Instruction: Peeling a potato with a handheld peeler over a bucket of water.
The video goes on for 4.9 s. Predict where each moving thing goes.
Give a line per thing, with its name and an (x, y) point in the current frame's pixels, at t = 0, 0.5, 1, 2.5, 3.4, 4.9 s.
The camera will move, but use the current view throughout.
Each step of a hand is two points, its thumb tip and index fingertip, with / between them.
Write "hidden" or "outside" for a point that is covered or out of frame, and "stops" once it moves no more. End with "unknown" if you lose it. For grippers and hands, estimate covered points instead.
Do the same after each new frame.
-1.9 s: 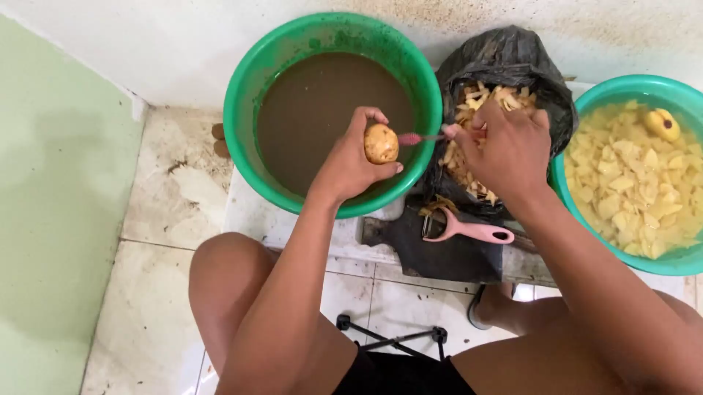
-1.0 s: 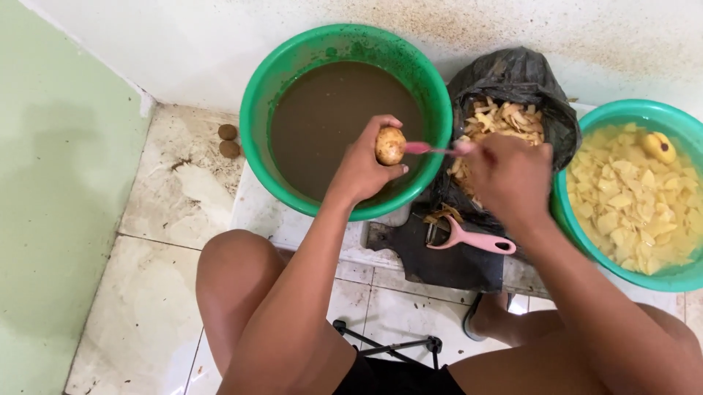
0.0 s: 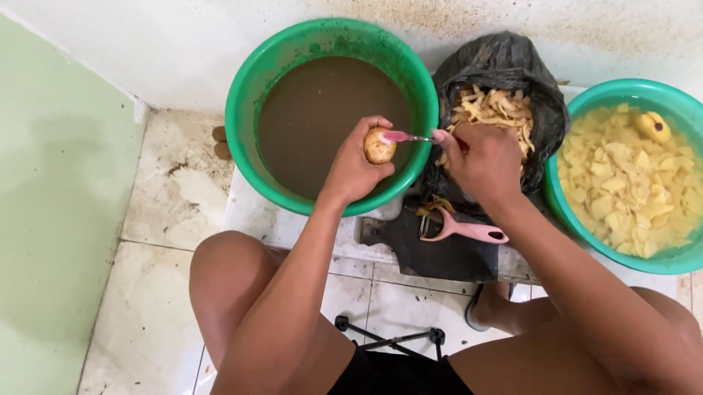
small unpeeled potato: (379, 145) (382, 146) (380, 147) (345, 152) (354, 156) (370, 153)
pink toothbrush: (424, 138) (419, 137) (418, 144) (391, 152) (405, 156) (404, 154)
left hand: (390, 169)/(391, 125) (390, 169)/(393, 125) (388, 170)/(392, 126) (355, 170)/(346, 134) (365, 172)/(355, 141) (384, 172)/(372, 140)
right hand: (438, 135)/(463, 151) (432, 132)/(456, 148) (429, 142)/(452, 153) (397, 147)/(415, 133) (420, 160)/(436, 154) (417, 157)/(432, 162)

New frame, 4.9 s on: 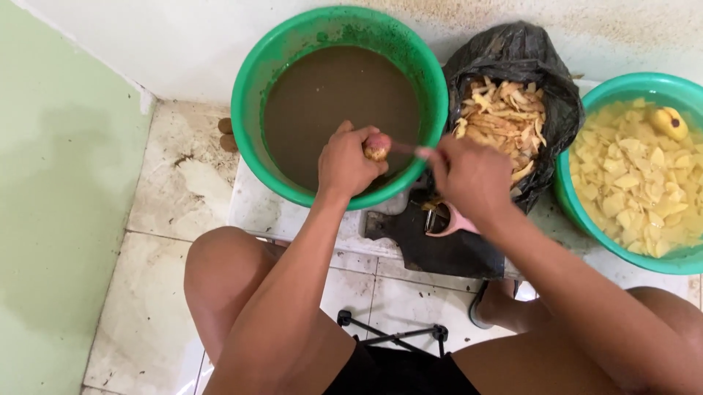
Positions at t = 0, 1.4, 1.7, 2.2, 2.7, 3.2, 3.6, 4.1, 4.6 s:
pink toothbrush: (411, 149) (415, 144) (419, 139) (432, 129) (407, 157) (421, 139) (424, 131) (417, 138) (412, 146)
left hand: (390, 167)/(378, 134) (374, 161)/(386, 125) (384, 159)/(393, 125) (396, 163)/(387, 124) (399, 163)/(385, 124) (396, 155)/(383, 121) (393, 157)/(387, 118) (393, 157)/(384, 114) (394, 156)/(377, 119)
right hand: (424, 152)/(438, 158) (430, 146)/(439, 147) (438, 139)/(441, 142) (448, 130)/(458, 132) (423, 156)/(434, 154) (440, 141)/(447, 142) (437, 134)/(447, 135) (430, 144)/(439, 143) (428, 157)/(435, 154)

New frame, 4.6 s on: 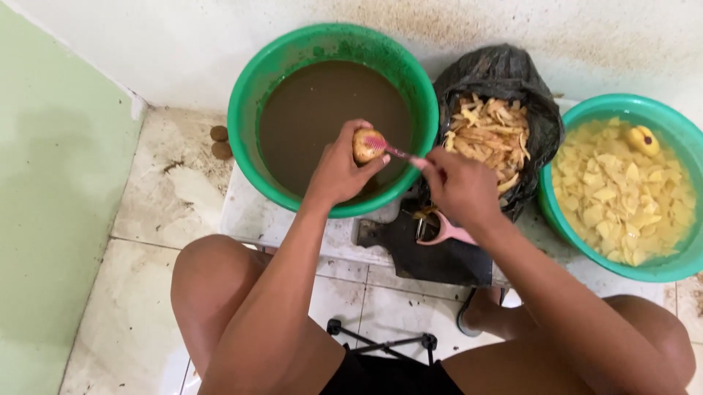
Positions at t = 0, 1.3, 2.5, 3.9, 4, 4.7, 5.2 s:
small unpeeled potato: (368, 146) (358, 154) (358, 149) (356, 146) (353, 146) (342, 146) (357, 141)
pink toothbrush: (404, 156) (408, 161) (398, 156) (393, 145) (397, 155) (410, 144) (398, 159)
left hand: (388, 164)/(370, 129) (367, 173)/(348, 153) (370, 161)/(358, 143) (371, 162)/(351, 134) (365, 162)/(348, 131) (355, 158)/(344, 130) (375, 153)/(355, 123)
right hand: (420, 166)/(427, 164) (419, 167)/(436, 167) (414, 170)/(411, 158) (412, 166)/(405, 152) (419, 173)/(411, 162) (428, 152)/(435, 153) (421, 175)/(411, 163)

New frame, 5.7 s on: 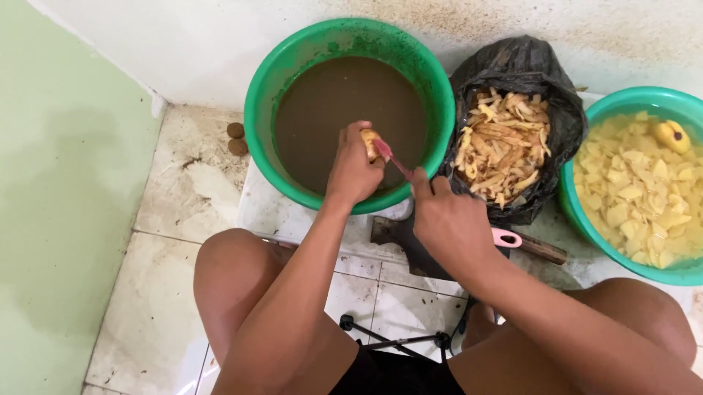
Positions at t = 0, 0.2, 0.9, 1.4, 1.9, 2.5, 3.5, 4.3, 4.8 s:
small unpeeled potato: (371, 144) (380, 149) (380, 155) (384, 152) (378, 155) (364, 147) (379, 149) stops
pink toothbrush: (402, 169) (405, 162) (401, 164) (398, 160) (393, 165) (406, 141) (399, 166) (401, 172) (402, 173)
left hand: (383, 161)/(368, 126) (395, 164)/(378, 132) (388, 169)/(376, 137) (393, 165)/(379, 140) (386, 166)/(373, 136) (374, 166)/(362, 133) (388, 164)/(383, 130) (384, 171)/(381, 134) (384, 170)/(379, 133)
right hand: (422, 194)/(421, 171) (417, 188)/(423, 168) (419, 201)/(416, 168) (419, 199)/(412, 163) (414, 205)/(408, 169) (425, 164)/(417, 141) (422, 195)/(414, 169) (425, 201)/(419, 176) (422, 202)/(417, 177)

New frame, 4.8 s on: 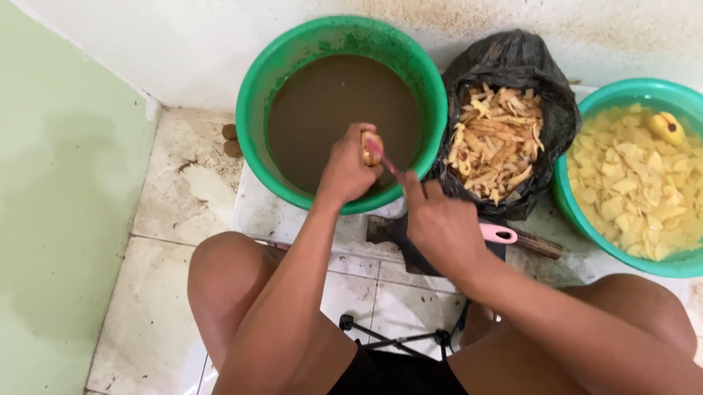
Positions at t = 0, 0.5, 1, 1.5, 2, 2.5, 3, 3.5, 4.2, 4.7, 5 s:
small unpeeled potato: (371, 148) (377, 149) (367, 146) (377, 148) (373, 145) (364, 143) (357, 138) (357, 145) (377, 152) (375, 150) (380, 152)
pink toothbrush: (395, 171) (394, 168) (397, 168) (394, 168) (395, 150) (385, 161) (408, 130) (409, 139) (407, 149) (413, 137) (404, 150)
left hand: (379, 168)/(372, 131) (387, 169)/(379, 135) (377, 163)/(363, 133) (385, 165)/(378, 132) (381, 164)/(372, 132) (375, 161)/(363, 127) (374, 152)/(353, 124) (367, 160)/(358, 132) (394, 168)/(392, 140) stops
right hand: (417, 200)/(411, 175) (420, 197)/(413, 171) (417, 194)/(414, 171) (412, 196)/(413, 172) (411, 170)/(412, 150) (399, 181)/(401, 163) (418, 146)/(423, 138) (422, 148)/(431, 152) (429, 140)/(431, 143) (434, 127)/(443, 129) (413, 141)/(428, 142)

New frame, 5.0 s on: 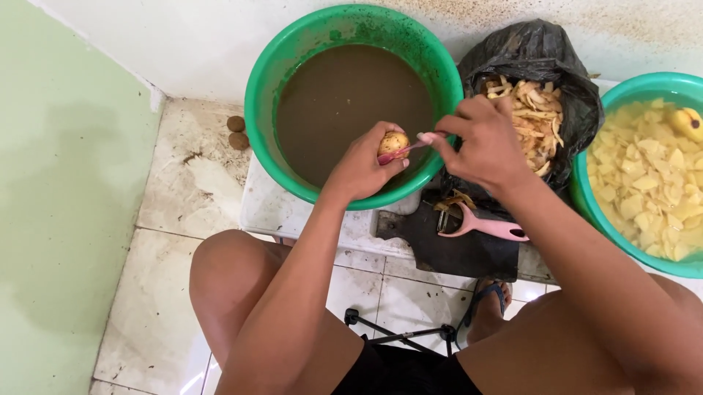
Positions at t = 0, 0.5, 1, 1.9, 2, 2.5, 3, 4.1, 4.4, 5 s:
small unpeeled potato: (393, 147) (393, 148) (389, 153) (392, 150) (390, 147) (393, 150) (393, 149) (360, 127) (363, 134) (376, 135)
pink toothbrush: (417, 145) (438, 121) (429, 129) (421, 136) (417, 138) (429, 125) (422, 138) (433, 128) (417, 136) (418, 126)
left hand: (407, 166)/(401, 133) (406, 163)/(399, 138) (402, 172)/(396, 140) (406, 165)/(402, 138) (404, 163)/(399, 134) (408, 167)/(403, 137) (406, 166)/(403, 138) (375, 140)/(365, 110) (372, 155)/(366, 112) (392, 153)/(384, 114)
right hand: (428, 136)/(443, 137) (452, 111)/(477, 115) (448, 119)/(468, 120) (438, 126)/(460, 130) (432, 130)/(452, 133) (444, 116)/(464, 120) (436, 128)/(457, 131) (446, 118)/(467, 111) (429, 126)/(448, 120) (427, 122)/(453, 124)

